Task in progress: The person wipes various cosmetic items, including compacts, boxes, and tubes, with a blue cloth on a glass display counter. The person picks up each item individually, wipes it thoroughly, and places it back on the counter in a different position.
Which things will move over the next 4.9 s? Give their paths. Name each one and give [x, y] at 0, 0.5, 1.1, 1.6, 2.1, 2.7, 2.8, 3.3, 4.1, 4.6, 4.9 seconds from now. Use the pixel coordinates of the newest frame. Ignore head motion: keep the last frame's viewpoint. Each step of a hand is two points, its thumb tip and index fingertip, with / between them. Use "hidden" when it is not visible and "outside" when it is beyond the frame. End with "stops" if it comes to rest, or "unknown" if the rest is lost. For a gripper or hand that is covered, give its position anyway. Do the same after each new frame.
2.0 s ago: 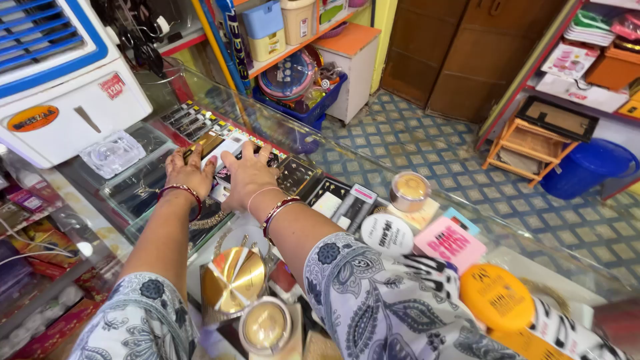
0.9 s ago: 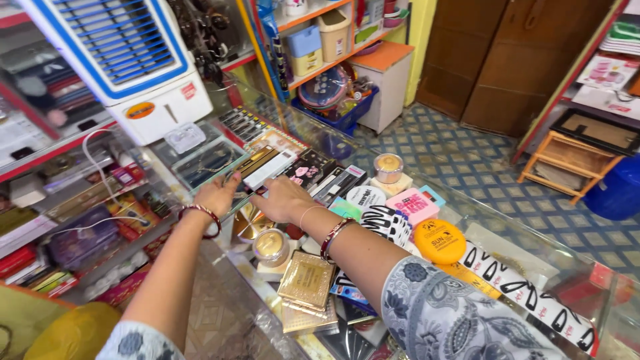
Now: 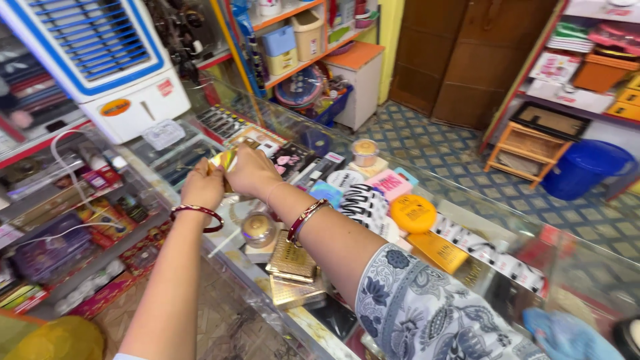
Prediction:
round gold compact: [224, 163] [387, 230] [470, 352] outside outside outside outside outside outside outside outside
blue cloth: [570, 338] [570, 338] [570, 338] [551, 337] outside outside outside outside outside outside outside
square gold striped box: [229, 185] [387, 262] outside outside outside stops
left hand: [222, 164]/[210, 158] [378, 236]/[357, 207] outside/[430, 318] outside/[479, 328] outside outside outside outside outside outside outside
right hand: [223, 171]/[239, 157] [393, 251]/[411, 222] outside/[513, 344] outside/[554, 344] outside outside outside outside outside unknown

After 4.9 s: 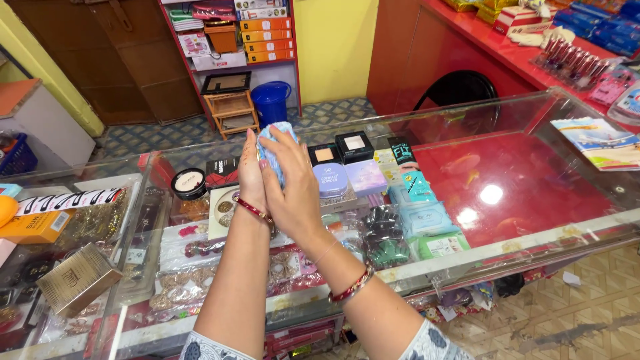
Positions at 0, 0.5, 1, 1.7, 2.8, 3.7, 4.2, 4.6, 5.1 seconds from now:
round gold compact: [262, 158] [265, 156] [277, 172] [287, 174] hidden [266, 160] [242, 175] [221, 189] [178, 178]
blue cloth: [276, 148] [284, 154] [294, 157] [310, 164] [271, 163] [281, 185] [258, 199] [240, 187] [208, 183]
left hand: [248, 128]/[279, 128] [246, 129]/[272, 133] [255, 141]/[279, 137] [276, 149]/[289, 147] [240, 137]/[281, 138] [254, 149]/[264, 127] [228, 154]/[235, 148] [218, 170]/[223, 163] [180, 163]/[176, 169]
right hand: [264, 164]/[262, 141] [282, 158]/[280, 144] [291, 150]/[291, 139] [309, 148]/[310, 146] [272, 171]/[269, 154] [283, 154]/[274, 160] [255, 171]/[256, 175] [231, 163]/[230, 156] [198, 181]/[203, 169]

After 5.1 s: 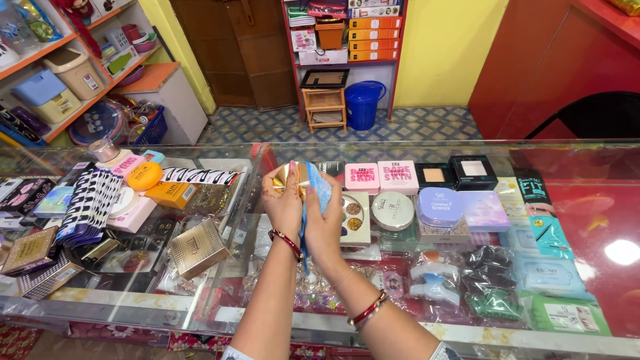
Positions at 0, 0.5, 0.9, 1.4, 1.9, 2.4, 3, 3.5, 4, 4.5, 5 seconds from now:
round gold compact: [291, 180] [291, 167] [285, 148] [268, 187] [260, 205] [276, 204] stops
blue cloth: [317, 190] [314, 184] [308, 160] [285, 187] [277, 222] [293, 210] [257, 183] [212, 224] [229, 227] [286, 192] [325, 196]
square gold striped box: [198, 249] [198, 249] [198, 249] [198, 249] [198, 249] [198, 249] [198, 249] [186, 232] [198, 240] [258, 196] [359, 195]
left hand: [294, 166]/[288, 170] [291, 154]/[286, 157] [288, 137]/[281, 143] [264, 166]/[266, 170] [242, 189]/[248, 199] [270, 190]/[263, 198] [240, 196]/[229, 188] [201, 235]/[171, 215] [219, 270]/[174, 219] [278, 214]/[257, 166] [284, 177]/[323, 166]
right hand: [312, 190]/[317, 177] [313, 166]/[314, 165] [304, 138]/[307, 140] [276, 167]/[285, 167] [274, 212]/[282, 193] [291, 213]/[296, 191] [265, 191]/[258, 173] [205, 216]/[211, 195] [220, 213]/[232, 195] [283, 191]/[279, 172] [317, 208]/[313, 185]

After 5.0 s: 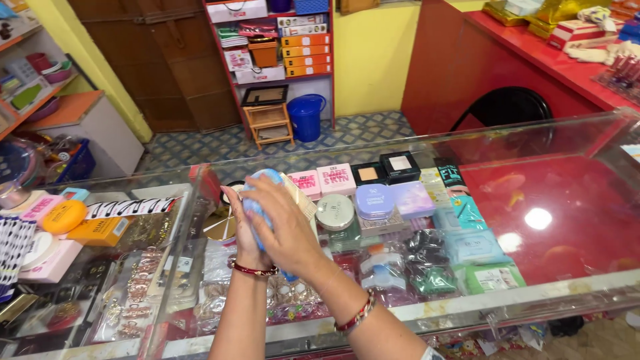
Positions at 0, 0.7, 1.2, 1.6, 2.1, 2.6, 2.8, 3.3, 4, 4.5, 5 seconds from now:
blue cloth: [260, 205] [456, 184] [460, 205] [488, 190] [530, 176] [475, 172] [473, 169] [468, 181] [474, 175] [475, 184] [469, 187]
square gold striped box: [295, 200] [437, 194] [462, 177] [471, 171] [493, 175] [488, 189] [493, 187] [506, 183] [506, 181] [506, 180] [498, 184]
black and teal Fit eyeliner pack: [458, 194] [458, 194] [455, 180] [484, 165] [516, 172] [556, 182] stops
left hand: [222, 193]/[263, 178] [445, 220]/[439, 176] [439, 191]/[423, 159] [455, 191]/[441, 160] [468, 197]/[455, 167] [445, 201]/[435, 186] [439, 197]/[431, 185] [449, 203]/[444, 185] [445, 183]/[438, 184] [453, 196]/[444, 182] [445, 200]/[441, 178]
right hand: [253, 217]/[247, 196] [462, 162]/[463, 157] [451, 218]/[452, 198] [486, 200]/[482, 186] [526, 161]/[544, 138] [476, 175]/[474, 165] [465, 190]/[459, 178] [473, 169]/[470, 168] [471, 180]/[477, 163] [476, 165]/[474, 159] [475, 160]/[468, 157]

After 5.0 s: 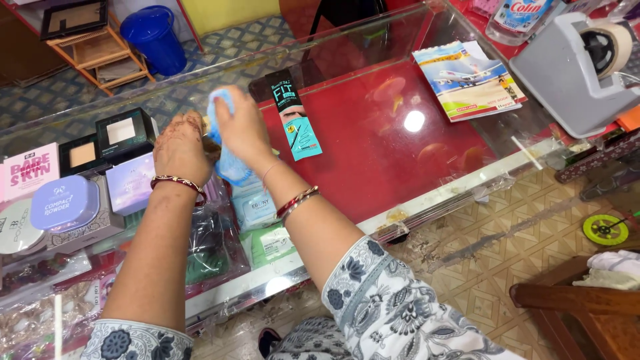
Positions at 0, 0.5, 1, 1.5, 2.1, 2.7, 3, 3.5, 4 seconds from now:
blue cloth: [225, 135] [228, 132] [201, 104] [207, 119] [215, 111] [230, 120] [229, 141] [249, 142] [232, 147]
square gold striped box: [208, 138] [210, 129] [206, 139] [201, 150] [195, 128] [186, 137] [182, 129] [214, 140] [191, 151]
left hand: [215, 153]/[198, 127] [216, 151]/[202, 129] [217, 155]/[207, 141] [227, 154]/[214, 139] [189, 127]/[189, 127] [157, 137]/[168, 129] [165, 141]/[168, 137] [219, 166]/[197, 145] [217, 177]/[207, 148]
right hand: [217, 98]/[217, 93] [229, 99]/[229, 99] [201, 106]/[204, 94] [203, 136]/[201, 121] [216, 123]/[218, 103] [219, 107]/[230, 98] [209, 148]/[225, 129] [236, 146]/[251, 129] [221, 153]/[233, 131]

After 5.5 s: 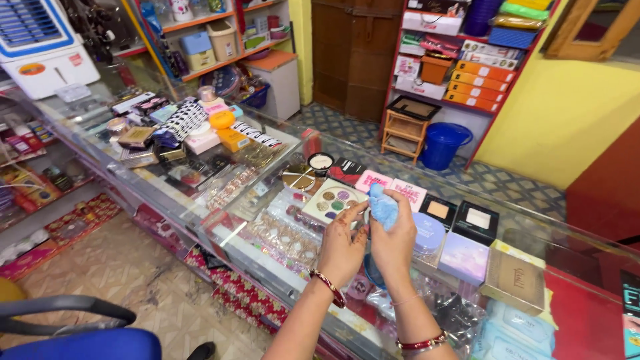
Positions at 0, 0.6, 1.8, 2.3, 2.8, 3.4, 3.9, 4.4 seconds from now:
blue cloth: [382, 207] [284, 170] [253, 151] [261, 153] [258, 162] [255, 145] [370, 199] [515, 301]
orange sunscreen box: [233, 139] [233, 139] [228, 133] [237, 140] [235, 148] [232, 135] [328, 196] [450, 291]
white card of black hair clips: [258, 135] [258, 135] [267, 143] [279, 146] [276, 157] [252, 153] stops
left hand: [364, 229]/[365, 201] [267, 183]/[262, 160] [241, 163]/[236, 133] [246, 177]/[241, 146] [243, 170]/[224, 131] [238, 158]/[215, 117] [327, 225]/[315, 166] [435, 326]/[444, 247]
right hand: [373, 215]/[384, 193] [288, 183]/[288, 159] [257, 161]/[263, 143] [266, 161]/[273, 144] [261, 172]/[266, 158] [257, 155]/[267, 129] [364, 198]/[379, 188] [509, 295]/[544, 286]

